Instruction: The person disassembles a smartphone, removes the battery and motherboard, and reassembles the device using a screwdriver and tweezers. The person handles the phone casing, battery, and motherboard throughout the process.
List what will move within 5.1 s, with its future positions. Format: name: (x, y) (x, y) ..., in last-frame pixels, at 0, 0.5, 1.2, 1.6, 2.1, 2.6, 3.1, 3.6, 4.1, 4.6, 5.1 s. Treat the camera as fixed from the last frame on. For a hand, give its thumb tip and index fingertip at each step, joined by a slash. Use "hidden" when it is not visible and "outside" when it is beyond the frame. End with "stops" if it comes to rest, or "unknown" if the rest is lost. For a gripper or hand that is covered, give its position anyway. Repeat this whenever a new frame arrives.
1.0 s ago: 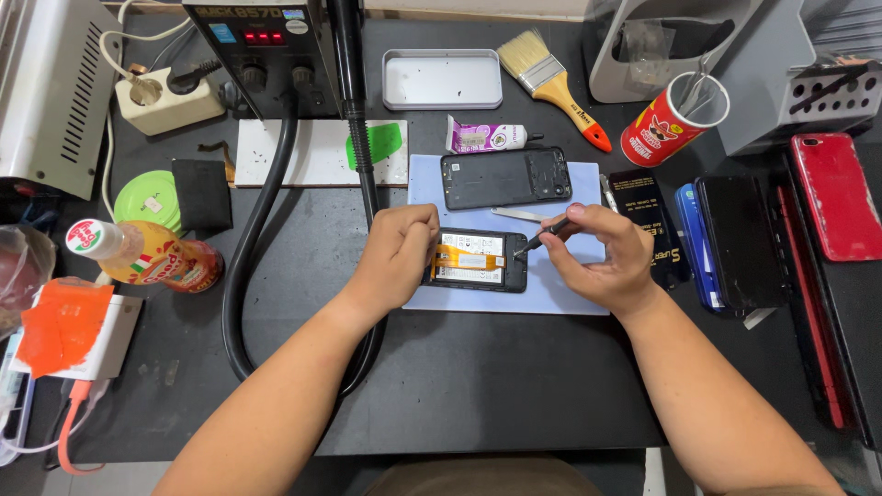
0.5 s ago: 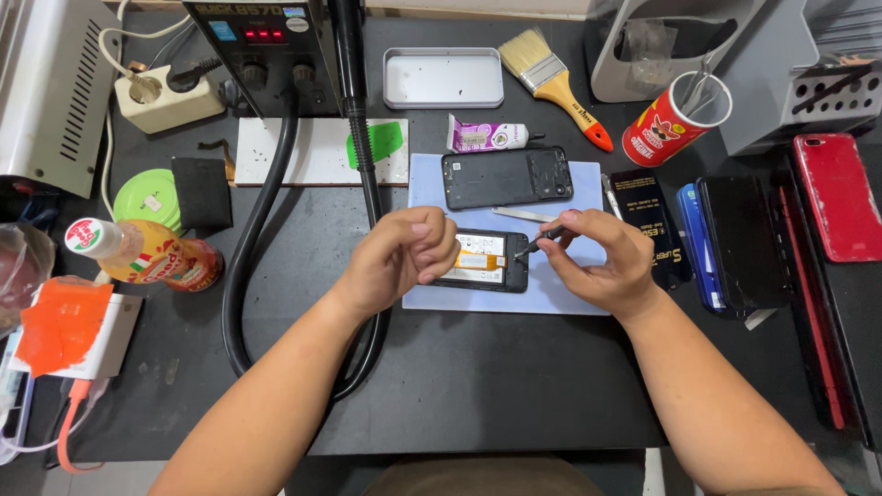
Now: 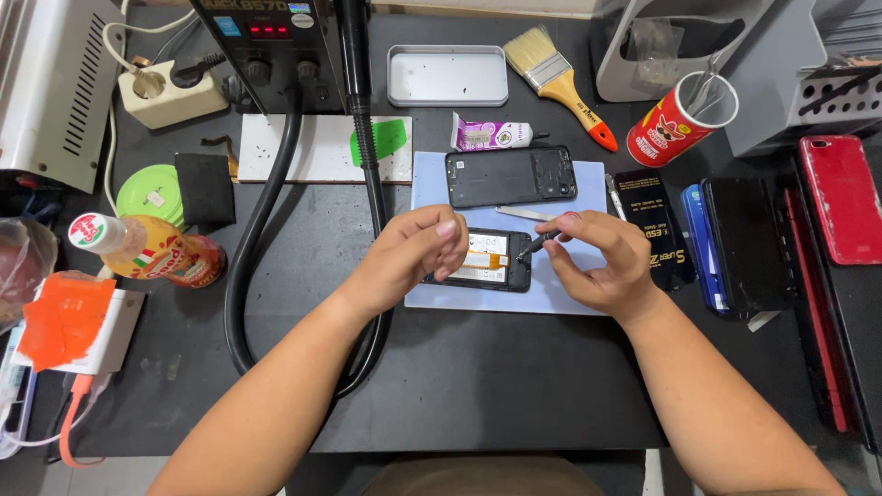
left hand: (451, 222)/(441, 252) (443, 205)/(440, 233) (482, 254)/(473, 239) (488, 295)/(494, 229) (489, 295)/(490, 235) (487, 293)/(488, 239) (487, 295)/(488, 237) (484, 294)/(467, 263) (495, 288)/(491, 272) (489, 293)/(493, 259) (490, 283)/(484, 260)
right hand: (548, 236)/(563, 217) (540, 241)/(560, 221) (545, 244)/(553, 218) (539, 247)/(552, 220) (535, 255)/(543, 221) (534, 253)/(543, 215) (527, 256)/(544, 223) (538, 252)/(547, 215) (533, 258)/(542, 220) stops

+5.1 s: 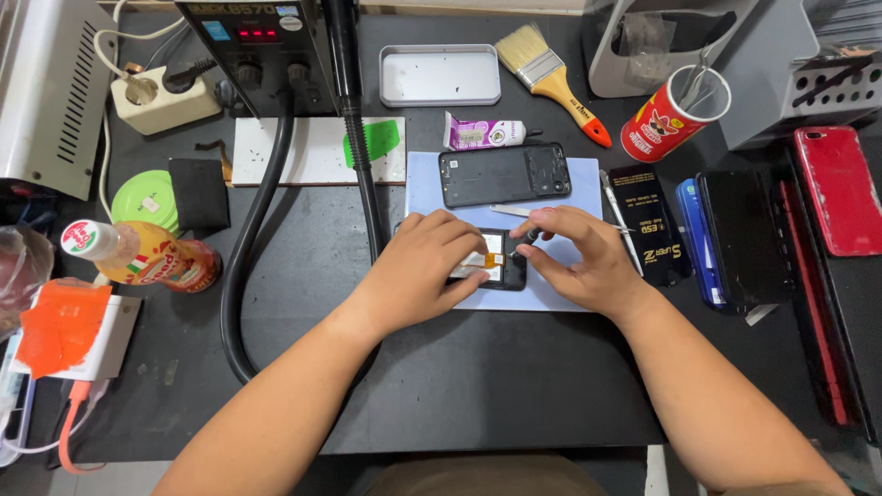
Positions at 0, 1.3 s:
right hand: (521, 253)/(533, 216) (529, 258)/(579, 219)

